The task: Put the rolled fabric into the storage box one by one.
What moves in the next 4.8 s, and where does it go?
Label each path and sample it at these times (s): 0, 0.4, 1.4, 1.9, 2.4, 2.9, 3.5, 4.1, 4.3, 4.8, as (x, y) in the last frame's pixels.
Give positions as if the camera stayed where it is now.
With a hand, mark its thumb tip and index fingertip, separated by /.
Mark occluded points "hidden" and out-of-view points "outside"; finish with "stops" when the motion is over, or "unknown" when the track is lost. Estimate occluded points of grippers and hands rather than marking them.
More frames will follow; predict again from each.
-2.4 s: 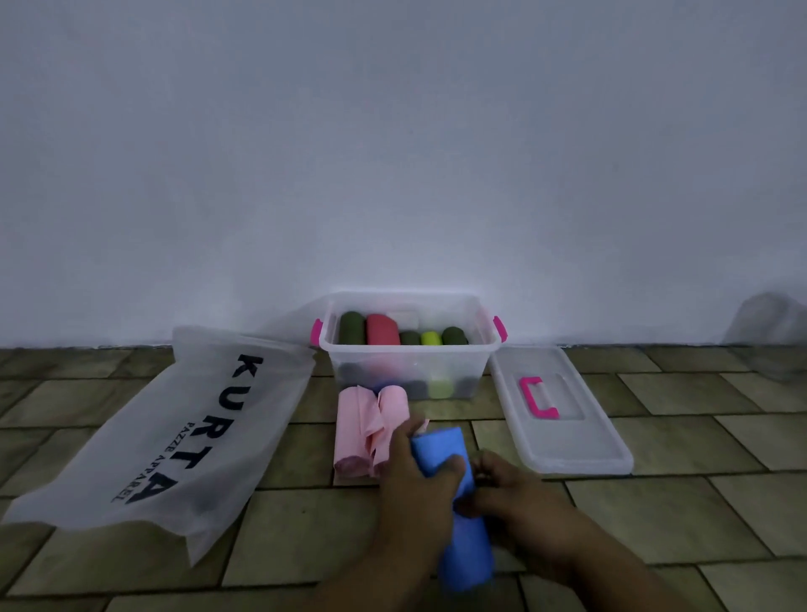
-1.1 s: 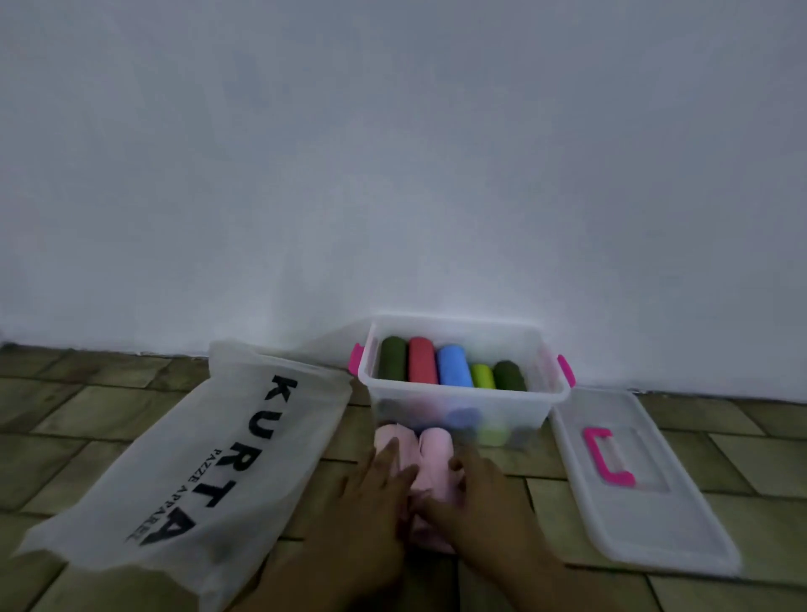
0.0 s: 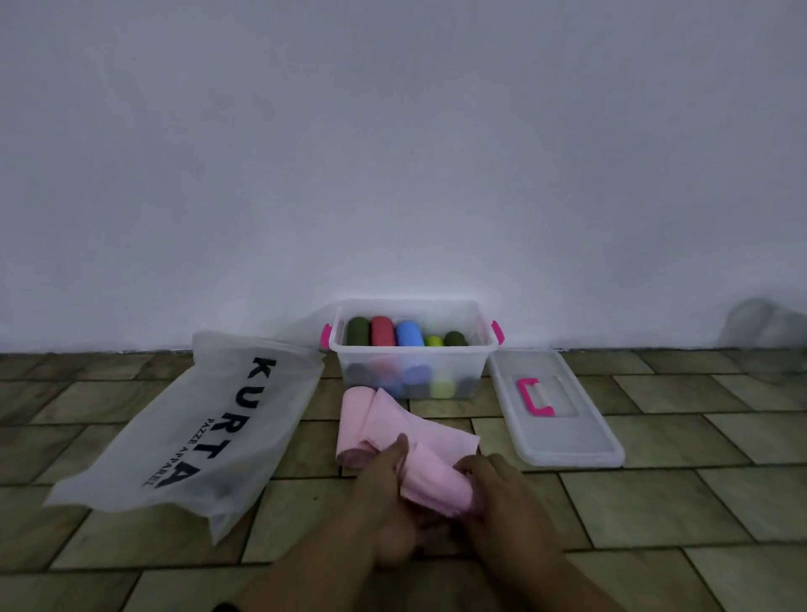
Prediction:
pink fabric roll: (439, 483) (435, 535) (436, 535) (432, 536) (446, 530) (443, 512) (434, 531) (459, 299) (432, 329) (427, 336)
left hand: (401, 432)/(408, 460) (424, 428)/(425, 414) (428, 476)/(399, 452) (437, 483)/(432, 456) (430, 505)/(427, 495) (439, 501)/(437, 488) (437, 482)/(412, 481) (387, 332)/(343, 303) (385, 337)/(343, 310) (383, 337)/(347, 309)
right hand: (454, 515)/(444, 474) (458, 534)/(448, 502) (449, 562)/(437, 526) (450, 556)/(433, 511) (454, 508)/(452, 508) (448, 526)/(441, 492) (433, 523)/(438, 518) (456, 310)/(471, 295) (436, 327)/(452, 316) (425, 338)/(439, 321)

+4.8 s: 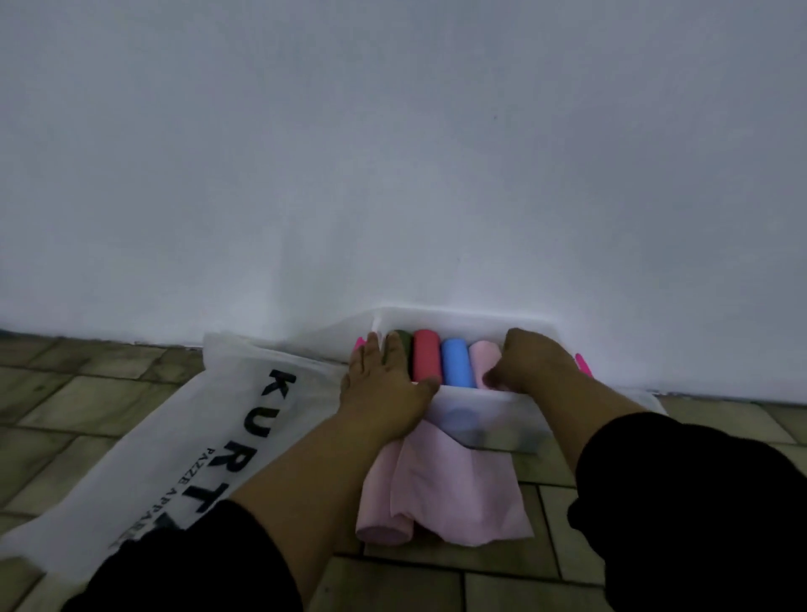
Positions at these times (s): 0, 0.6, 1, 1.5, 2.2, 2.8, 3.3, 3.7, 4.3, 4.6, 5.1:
pink fabric roll: (398, 490) (444, 500) (470, 521) (461, 565) outside outside outside outside outside outside (454, 606)
left hand: (432, 370)/(388, 325) (449, 577)/(446, 508) (489, 589)/(464, 499) (427, 538)/(438, 501) (443, 543)/(437, 506) (480, 594)/(483, 535) (444, 609)/(441, 608) outside/(449, 597) outside/(441, 573) outside/(439, 570) (451, 593)/(436, 531)
right hand: (486, 372)/(505, 348) (445, 569)/(463, 518) outside/(509, 611) outside/(487, 587) outside outside outside outside/(451, 585) outside/(462, 582) outside/(464, 561) outside/(453, 588)

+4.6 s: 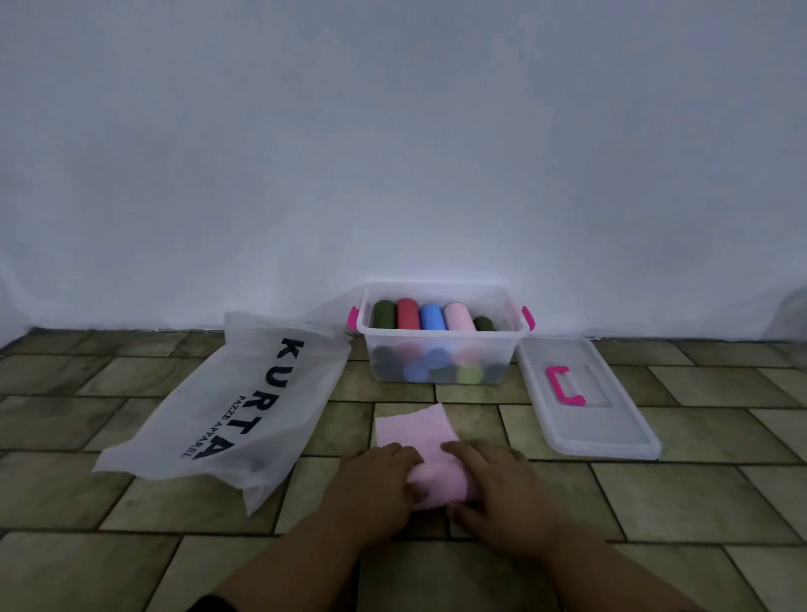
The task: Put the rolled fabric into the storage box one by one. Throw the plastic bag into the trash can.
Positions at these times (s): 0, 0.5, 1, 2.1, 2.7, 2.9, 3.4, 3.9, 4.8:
pink fabric roll: (436, 477) (435, 470) (432, 493) (471, 315) (484, 312) (486, 314) stops
white KURTA plastic bag: (240, 408) (240, 408) hidden hidden hidden hidden (262, 452) (459, 505) (562, 517)
left hand: (426, 478)/(423, 452) (431, 459)/(420, 428) (423, 453)/(413, 448) (431, 320)/(407, 298) (434, 327)/(414, 303) (423, 308)/(410, 281) (337, 513)/(318, 464) (393, 524)/(358, 451) (574, 538)/(556, 457)
right hand: (446, 501)/(439, 440) (438, 497)/(433, 459) (436, 494)/(435, 483) (478, 310)/(476, 299) (434, 321)/(460, 310) (443, 301)/(454, 296) (394, 424)/(423, 395) (540, 528)/(544, 489) (556, 573)/(545, 486)

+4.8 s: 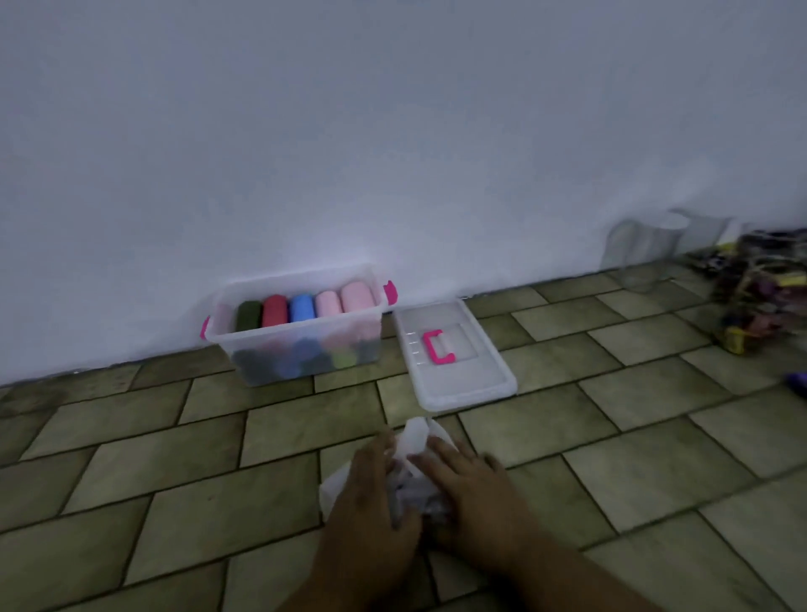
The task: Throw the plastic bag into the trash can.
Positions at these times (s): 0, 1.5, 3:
white KURTA plastic bag: (406, 473) outside hidden
left hand: (422, 488)/(396, 419) outside outside
right hand: (416, 524)/(403, 447) outside outside

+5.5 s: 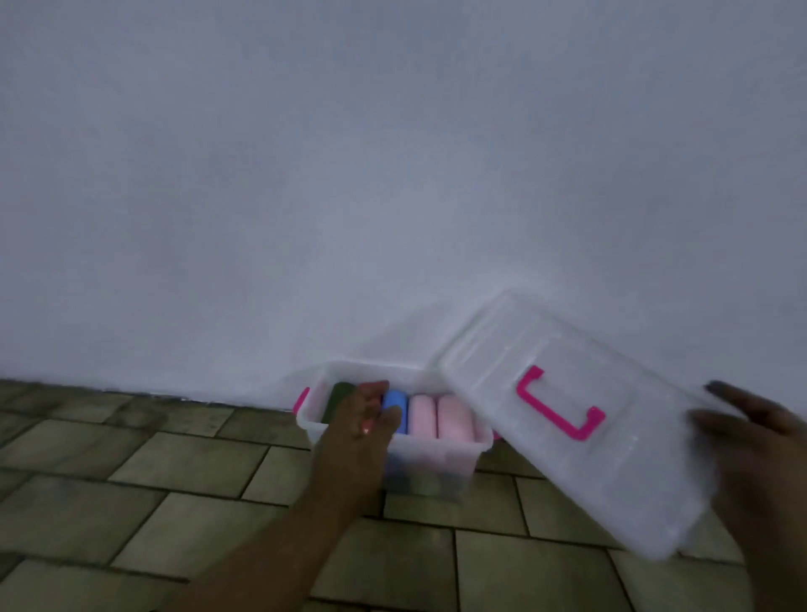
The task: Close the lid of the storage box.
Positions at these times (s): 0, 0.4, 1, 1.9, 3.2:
left hand: (392, 402)/(392, 380) (352, 411)/(332, 386) (365, 403)/(341, 381) (347, 370)/(327, 345) (341, 359)/(312, 354)

